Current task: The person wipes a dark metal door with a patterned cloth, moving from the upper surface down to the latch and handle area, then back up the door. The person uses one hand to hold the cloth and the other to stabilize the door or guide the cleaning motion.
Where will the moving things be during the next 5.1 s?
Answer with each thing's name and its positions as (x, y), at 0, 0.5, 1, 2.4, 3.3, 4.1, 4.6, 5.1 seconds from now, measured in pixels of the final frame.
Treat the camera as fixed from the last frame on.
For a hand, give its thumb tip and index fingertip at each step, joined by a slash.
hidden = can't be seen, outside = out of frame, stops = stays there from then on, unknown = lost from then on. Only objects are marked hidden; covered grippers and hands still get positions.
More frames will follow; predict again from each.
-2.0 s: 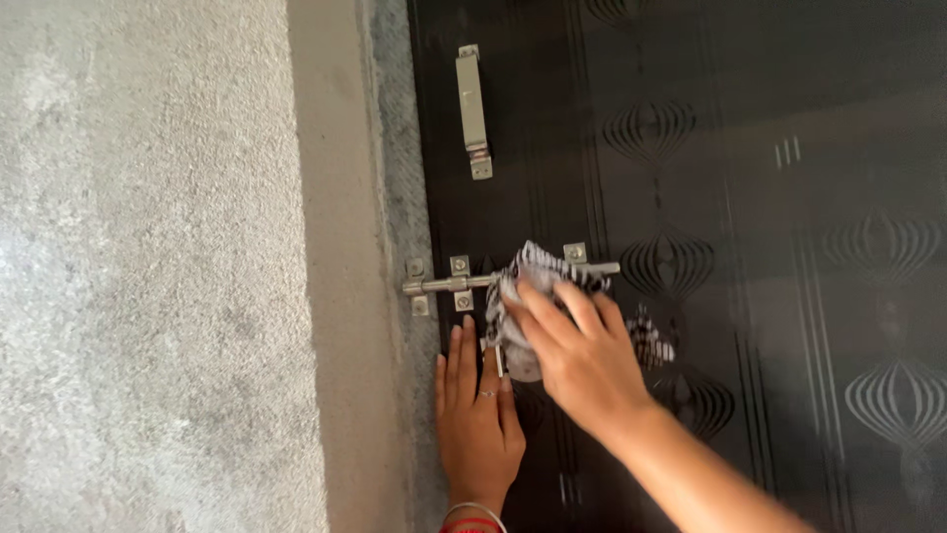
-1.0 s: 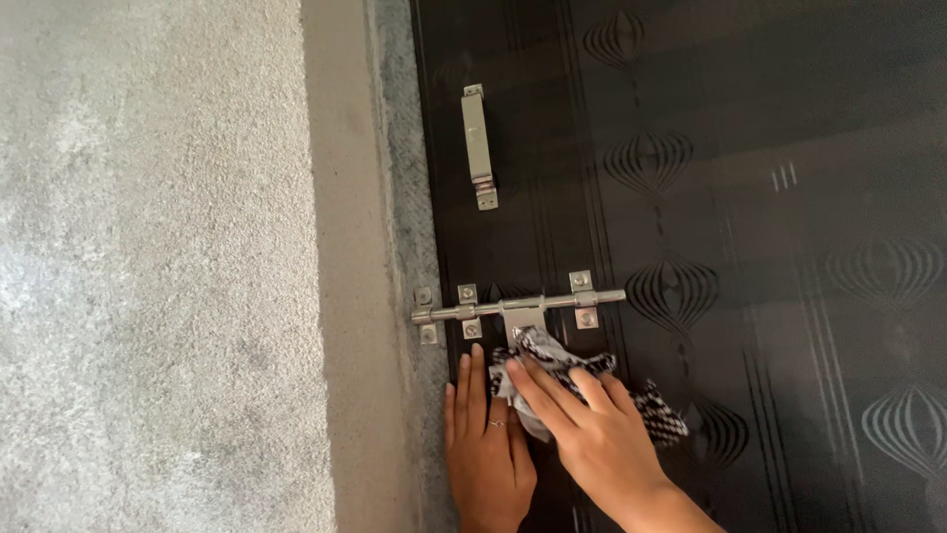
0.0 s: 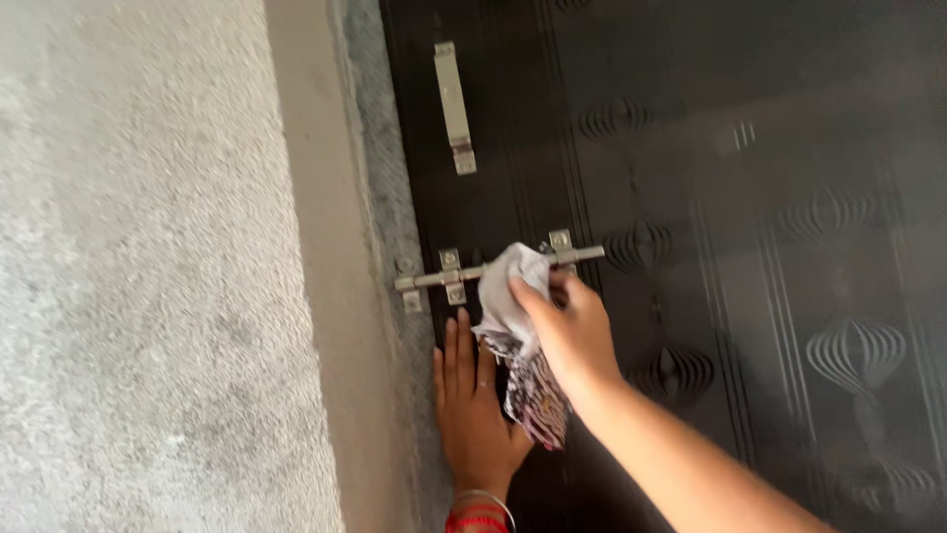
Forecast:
grey and black patterned cloth: (518, 338) (536, 359) (516, 333) (473, 354) (490, 377) (511, 344) (534, 355) (541, 361)
steel sliding bolt with hasp: (488, 271) (488, 271) (488, 271) (508, 272) (517, 276) (532, 269) stops
left hand: (530, 393)/(480, 326) (520, 389)/(482, 325) (527, 385)/(481, 328) (452, 404)/(425, 358) (467, 401)/(439, 354) (463, 407)/(447, 352) stops
right hand: (522, 287)/(522, 288) (514, 312)/(522, 330) (509, 282)/(510, 297) (500, 365)/(487, 338) (517, 380)/(500, 320) (530, 387)/(526, 363) (551, 395)/(545, 364) (543, 420)/(529, 390)

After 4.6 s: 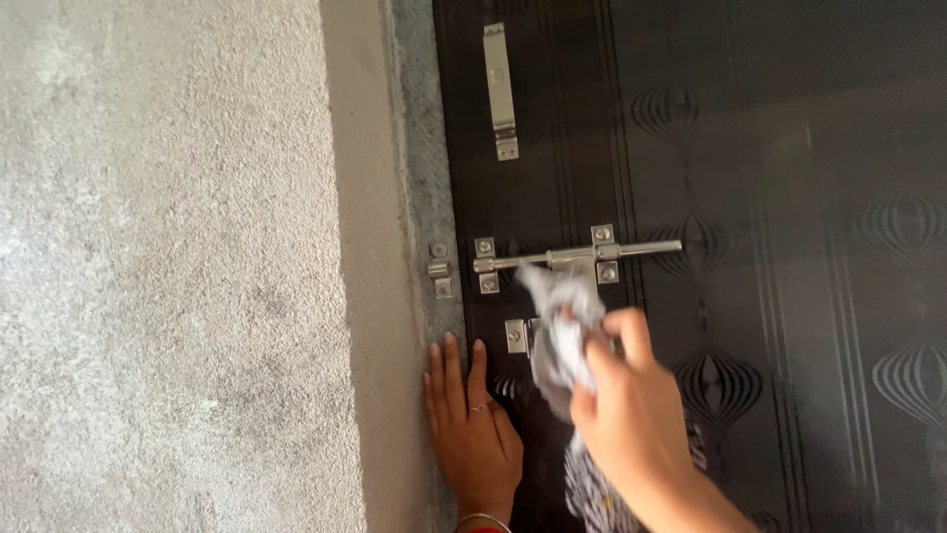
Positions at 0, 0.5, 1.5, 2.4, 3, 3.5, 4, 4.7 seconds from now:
grey and black patterned cloth: (565, 348) (571, 356) (491, 347) (525, 366) (531, 350) (546, 415) (523, 342) (626, 410)
left hand: (487, 398)/(472, 342) (490, 396)/(475, 343) (478, 360)/(474, 312) (499, 356)/(512, 315) (507, 340)/(522, 298) (516, 397)/(519, 368) (509, 365)/(506, 328) (587, 413)/(595, 362)
right hand: (581, 391)/(576, 359) (569, 417)/(557, 385) (614, 389)/(604, 360) (629, 386)/(619, 338) (632, 379)/(622, 333) (623, 391)/(618, 340) (623, 396)/(615, 344) (621, 415)/(632, 348)

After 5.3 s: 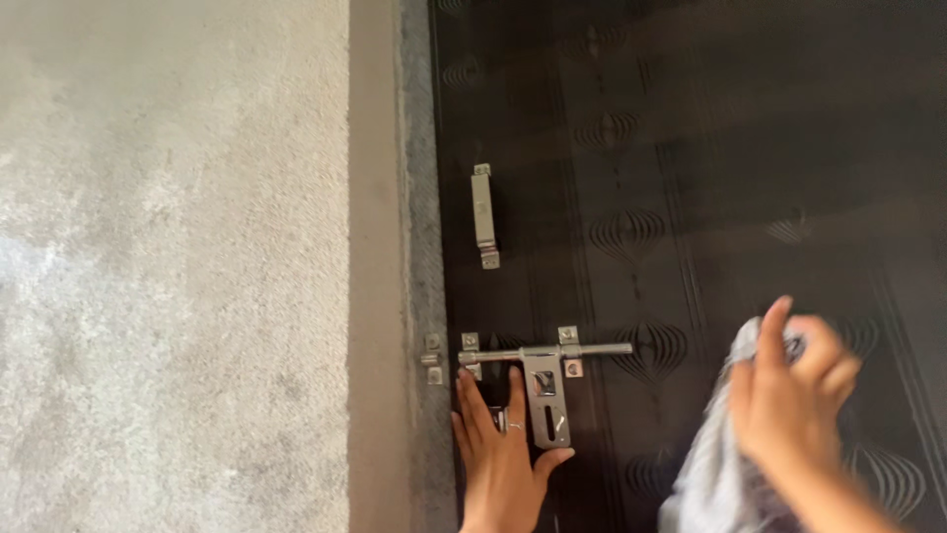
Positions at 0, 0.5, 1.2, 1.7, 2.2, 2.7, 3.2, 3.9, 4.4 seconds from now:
grey and black patterned cloth: (721, 444) (525, 443) (573, 402) (555, 402) (614, 458) (691, 450) (526, 454) (683, 441) (583, 438)
left hand: (568, 446)/(507, 370) (539, 436)/(485, 372) (558, 454)/(487, 379) (543, 458)/(485, 382) (554, 453)/(491, 374) (558, 454)/(491, 375) (512, 420)/(476, 371) (557, 455)/(492, 375) (513, 454)/(492, 375)
right hand: (734, 363)/(771, 304) (482, 361)/(446, 332) (558, 361)/(555, 315) (582, 367)/(544, 330) (592, 361)/(555, 324) (670, 350)/(632, 332) (511, 362)/(489, 335) (695, 377)/(676, 344) (596, 379)/(590, 372)

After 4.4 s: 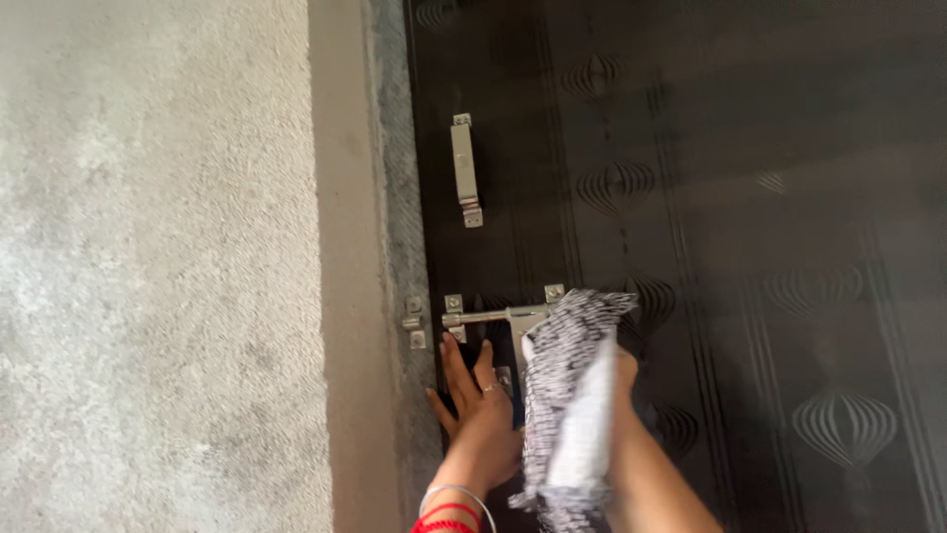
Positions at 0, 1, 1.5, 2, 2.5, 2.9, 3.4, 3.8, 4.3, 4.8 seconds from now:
grey and black patterned cloth: (571, 400) (475, 340) (537, 360) (790, 355) (675, 282) (719, 270) (624, 338) (650, 303) (706, 264) (846, 259)
left hand: (501, 418)/(477, 341) (533, 414)/(480, 348) (521, 414)/(476, 345) (549, 428)/(475, 347) (538, 375)/(480, 350) (553, 368)/(499, 327) (548, 370)/(497, 330) (545, 374)/(496, 330) (541, 373)/(510, 336) (559, 376)/(543, 332)
right hand: (584, 340)/(577, 334) (485, 316)/(475, 296) (577, 319)/(543, 293) (833, 303)/(796, 279) (662, 330)/(657, 306) (686, 313)/(690, 288) (594, 381)/(605, 361) (661, 342)/(647, 303) (677, 309)/(687, 287) (806, 259)/(842, 228)

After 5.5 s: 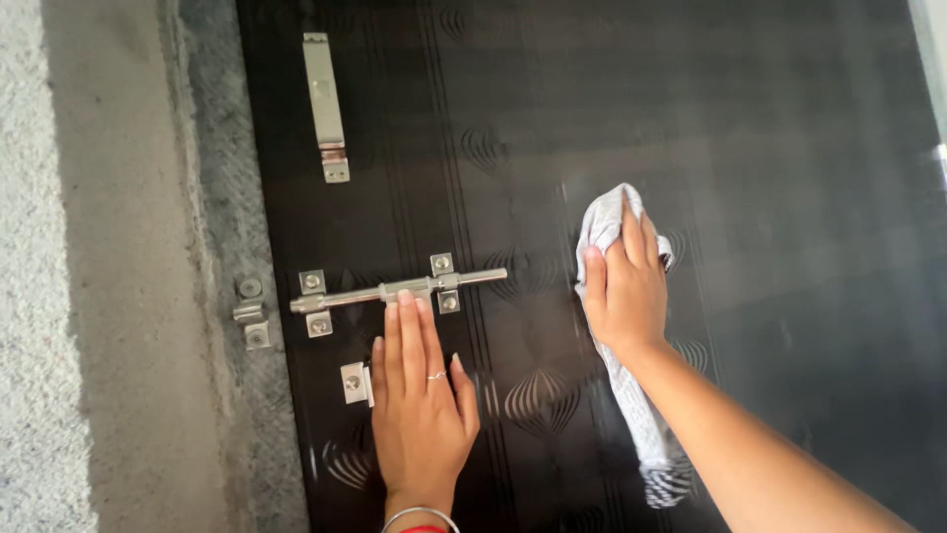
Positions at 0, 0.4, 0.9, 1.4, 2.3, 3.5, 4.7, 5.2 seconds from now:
grey and black patterned cloth: (610, 259) (544, 273) (702, 214) (712, 194) (717, 280) (734, 202) (604, 170) (565, 198)
left hand: (452, 359)/(416, 302) (451, 363)/(413, 307) (565, 334)/(545, 275) (637, 227)/(616, 173) (630, 241)/(614, 187) (633, 248)/(614, 195) (607, 224)/(590, 162) (606, 210)/(584, 154)
right hand: (590, 251)/(608, 217) (530, 286)/(535, 254) (671, 225)/(699, 196) (704, 217)/(704, 216) (719, 305)/(714, 293) (715, 221)/(720, 221) (587, 192)/(589, 180) (538, 270)/(515, 232)

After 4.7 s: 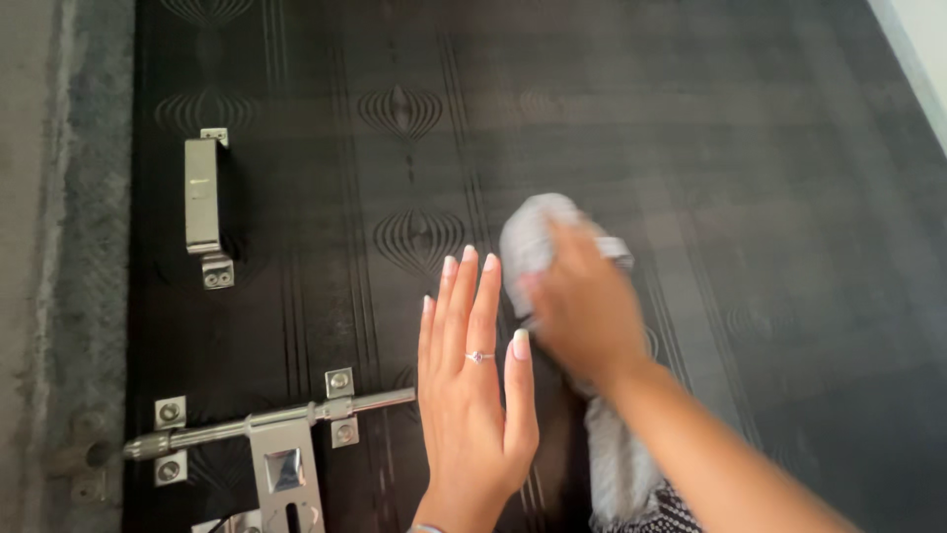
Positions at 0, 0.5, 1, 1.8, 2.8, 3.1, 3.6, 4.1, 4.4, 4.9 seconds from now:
grey and black patterned cloth: (547, 259) (490, 298) (599, 285) (737, 278) (839, 241) outside (916, 205) outside outside (946, 339)
left hand: (519, 342)/(491, 265) (506, 329)/(475, 259) (575, 279)/(539, 228) (686, 284)/(646, 229) (751, 271)/(716, 208) (766, 269)/(725, 204) (761, 272)/(728, 204) (758, 275)/(720, 207) (756, 269)/(711, 205) (763, 274)/(718, 208)
right hand: (526, 287)/(533, 270) (454, 392)/(428, 342) (606, 328)/(611, 313) (735, 304)/(733, 284) (831, 266)/(826, 249) outside (898, 219)/(910, 192) outside (931, 288)/outside (922, 352)/(929, 334)

